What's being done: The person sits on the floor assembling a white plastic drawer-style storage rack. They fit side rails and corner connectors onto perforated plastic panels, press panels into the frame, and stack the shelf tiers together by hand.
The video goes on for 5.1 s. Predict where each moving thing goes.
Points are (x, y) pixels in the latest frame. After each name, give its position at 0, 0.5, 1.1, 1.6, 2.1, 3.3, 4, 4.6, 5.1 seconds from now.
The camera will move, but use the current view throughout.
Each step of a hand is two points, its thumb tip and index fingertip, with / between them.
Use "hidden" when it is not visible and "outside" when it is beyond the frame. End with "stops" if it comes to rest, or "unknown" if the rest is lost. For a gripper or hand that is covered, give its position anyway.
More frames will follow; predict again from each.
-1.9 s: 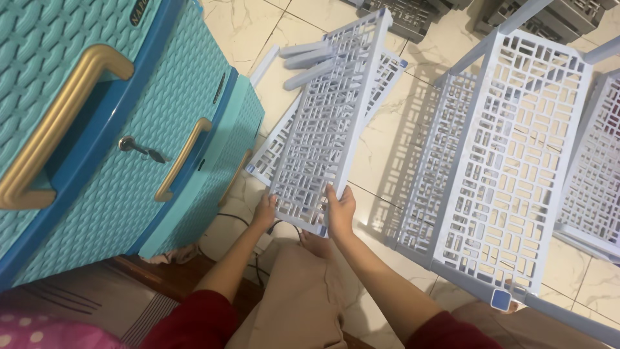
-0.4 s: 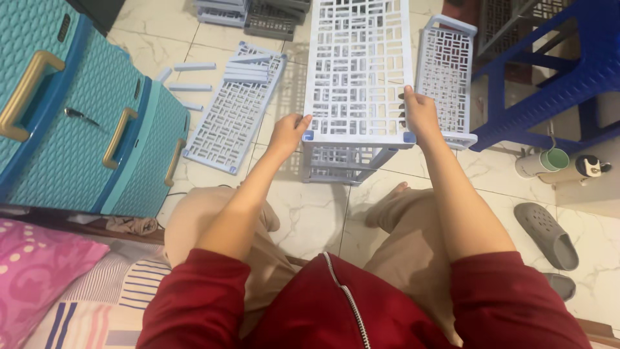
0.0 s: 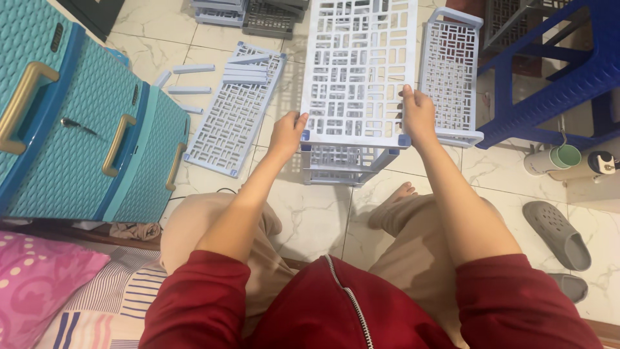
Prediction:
pale blue tiered rack frame: (351, 121) (351, 121) (351, 121) (351, 121) (351, 121) (351, 121) (351, 121) (350, 116) (367, 100)
left hand: (306, 114)/(301, 122) (306, 118)/(300, 131) (304, 110)/(305, 119) (310, 113)/(304, 119) (306, 110)/(302, 120) (323, 97)/(306, 80) (328, 101)/(300, 74) (323, 150)/(287, 128) (299, 133)/(257, 144)
right hand: (407, 86)/(399, 98) (406, 91)/(398, 105) (408, 87)/(400, 98) (410, 95)/(401, 108) (406, 85)/(395, 102) (394, 98)/(420, 76) (381, 101)/(412, 69) (397, 115)/(391, 122) (357, 117)/(354, 119)

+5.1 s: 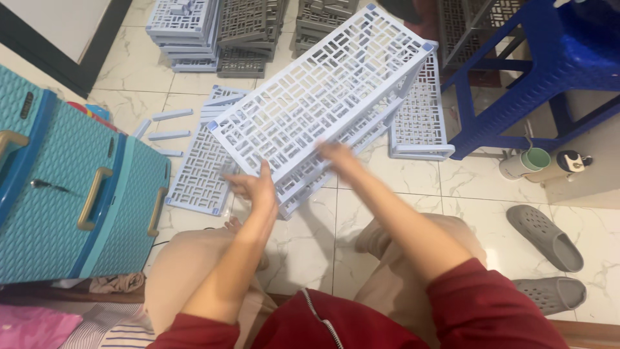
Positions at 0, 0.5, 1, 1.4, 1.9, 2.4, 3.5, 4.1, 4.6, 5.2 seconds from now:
pale blue perforated shelf panel: (325, 92) (323, 89) (305, 98) (300, 101) (336, 80) (325, 72) (324, 82) (324, 86) (324, 76) (328, 86)
pale blue tiered rack frame: (329, 126) (328, 121) (303, 129) (299, 131) (337, 118) (324, 120) (324, 126) (333, 111) stops
left hand: (267, 164)/(229, 179) (271, 146)/(276, 143) (299, 141)/(297, 142) (346, 152)/(344, 150) (305, 122)/(286, 114) (287, 156)/(272, 128) (282, 142)/(280, 132) (282, 114)/(263, 92) (318, 118)/(291, 87) (163, 80)/(153, 89)
right hand: (319, 144)/(318, 145) (370, 88)/(364, 91) (326, 141)/(324, 134) (401, 121)/(399, 126) (355, 174)/(355, 172) (368, 149)/(375, 128) (369, 138)/(370, 143) (371, 127)/(391, 103) (354, 117)/(375, 92) (280, 101)/(276, 96)

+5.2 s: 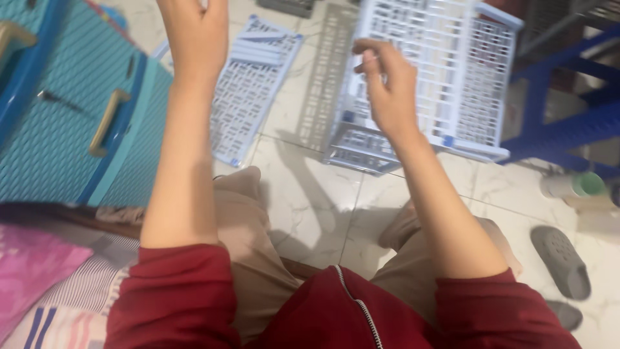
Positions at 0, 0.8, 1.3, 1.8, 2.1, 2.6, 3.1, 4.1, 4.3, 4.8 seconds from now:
pale blue square post: (254, 58) (254, 58) (251, 70) (262, 44) (318, 10) (398, 78) (374, 71) (374, 82) (372, 79) (366, 82)
left hand: outside/(202, 1) (240, 90)/(235, 86) (258, 78)/(259, 85) (274, 65)/(263, 59) (326, 30)/(326, 2) (401, 94)/(400, 65) (377, 89)/(371, 63) (376, 101)/(374, 67) (372, 101)/(371, 71) (378, 104)/(379, 73)
right hand: (367, 56)/(358, 48) (275, 81)/(279, 75) (273, 84)/(272, 72) (268, 64)/(274, 54) (315, 49)/(323, 34) (384, 102)/(387, 86) (361, 96)/(373, 93) (366, 108)/(372, 95) (360, 108)/(364, 89) (339, 7)/outside

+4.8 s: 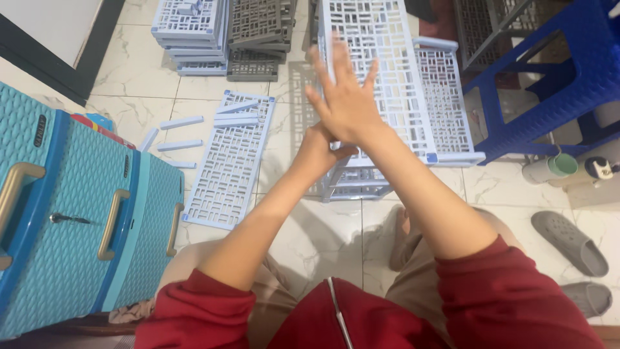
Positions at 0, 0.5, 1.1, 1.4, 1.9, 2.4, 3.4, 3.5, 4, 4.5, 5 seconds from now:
pale blue square post: (236, 122) (236, 122) (236, 122) (240, 130) (236, 104) (363, 49) (450, 126) (451, 128) (451, 129) (447, 126) (455, 123)
left hand: (354, 150)/(347, 125) (280, 110)/(280, 100) (235, 137)/(213, 126) (235, 136)/(209, 127) (220, 85)/(205, 74) (394, 70)/(365, 19) (460, 127)/(456, 105) (460, 127)/(455, 107) (462, 129)/(455, 107) (456, 126)/(448, 107) (462, 126)/(455, 105)
right hand: (300, 89)/(306, 47) (262, 112)/(262, 104) (257, 128)/(259, 117) (256, 128)/(264, 127) (249, 123)/(257, 112) (335, 116)/(339, 95) (429, 148)/(435, 129) (430, 148)/(436, 130) (432, 149)/(436, 135) (429, 148)/(433, 132) (434, 147)/(435, 140)

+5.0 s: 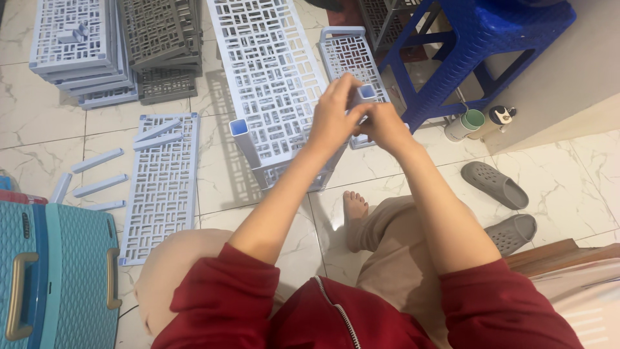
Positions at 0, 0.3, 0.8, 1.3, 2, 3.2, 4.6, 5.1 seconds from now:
pale blue perforated shelf panel: (268, 70) (268, 70) (268, 70) (268, 70) (267, 63) (251, 91) (244, 105) (264, 96)
pale blue tiered rack frame: (276, 109) (276, 109) (276, 109) (276, 109) (280, 104) (262, 126) (256, 136) (267, 124)
pale blue square post: (246, 144) (246, 144) (246, 144) (246, 144) (246, 142) (361, 133) (358, 28) (338, 1)
pale blue square post: (362, 103) (356, 105) (347, 121) (343, 115) (347, 124) (377, 56) outside hidden
left hand: (369, 104)/(357, 86) (375, 115)/(360, 73) (357, 118)/(352, 105) (360, 123)/(350, 110) (266, 130)/(255, 110) (186, 119)/(183, 82) (125, 152)/(140, 156) (214, 169)/(218, 169)
right hand: (356, 130)/(355, 122) (367, 105)/(374, 77) (326, 74)/(332, 37) (319, 62)/(331, 24) (343, 102)/(357, 89) (365, 138)/(365, 125) (290, 98)/(310, 94) (291, 122)/(289, 121)

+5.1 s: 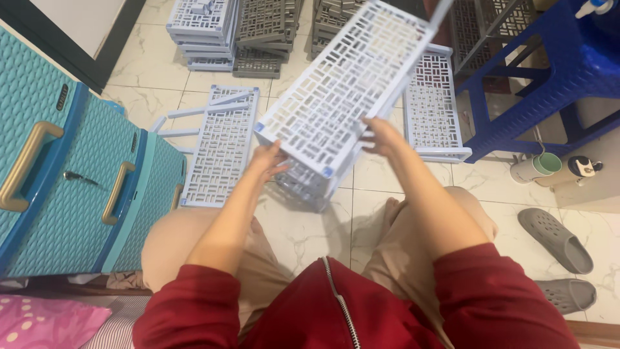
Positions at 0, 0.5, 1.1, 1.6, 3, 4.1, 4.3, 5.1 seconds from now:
pale blue perforated shelf panel: (344, 87) (358, 73) (362, 85) stops
pale blue tiered rack frame: (334, 116) (351, 111) (358, 118) stops
pale blue square post: (229, 107) (229, 107) (229, 107) (229, 107) (231, 126) (325, 115) (309, 115) (314, 128)
pale blue square post: (231, 98) (231, 98) (231, 98) (231, 98) (232, 114) (447, 118) (442, 114) (442, 122)
left hand: (281, 142)/(282, 144) (337, 154)/(339, 159) (220, 148)/(207, 145) (235, 141)/(229, 145) (240, 136)/(230, 129) (325, 131)/(322, 110) (311, 128)/(306, 109) (311, 138)/(310, 120)
right hand: (360, 117)/(357, 117) (376, 104)/(408, 97) (239, 172)/(238, 167) (252, 128)/(250, 116) (236, 127)/(237, 118) (435, 128)/(445, 113) (431, 123)/(440, 108) (432, 130)/(438, 118)

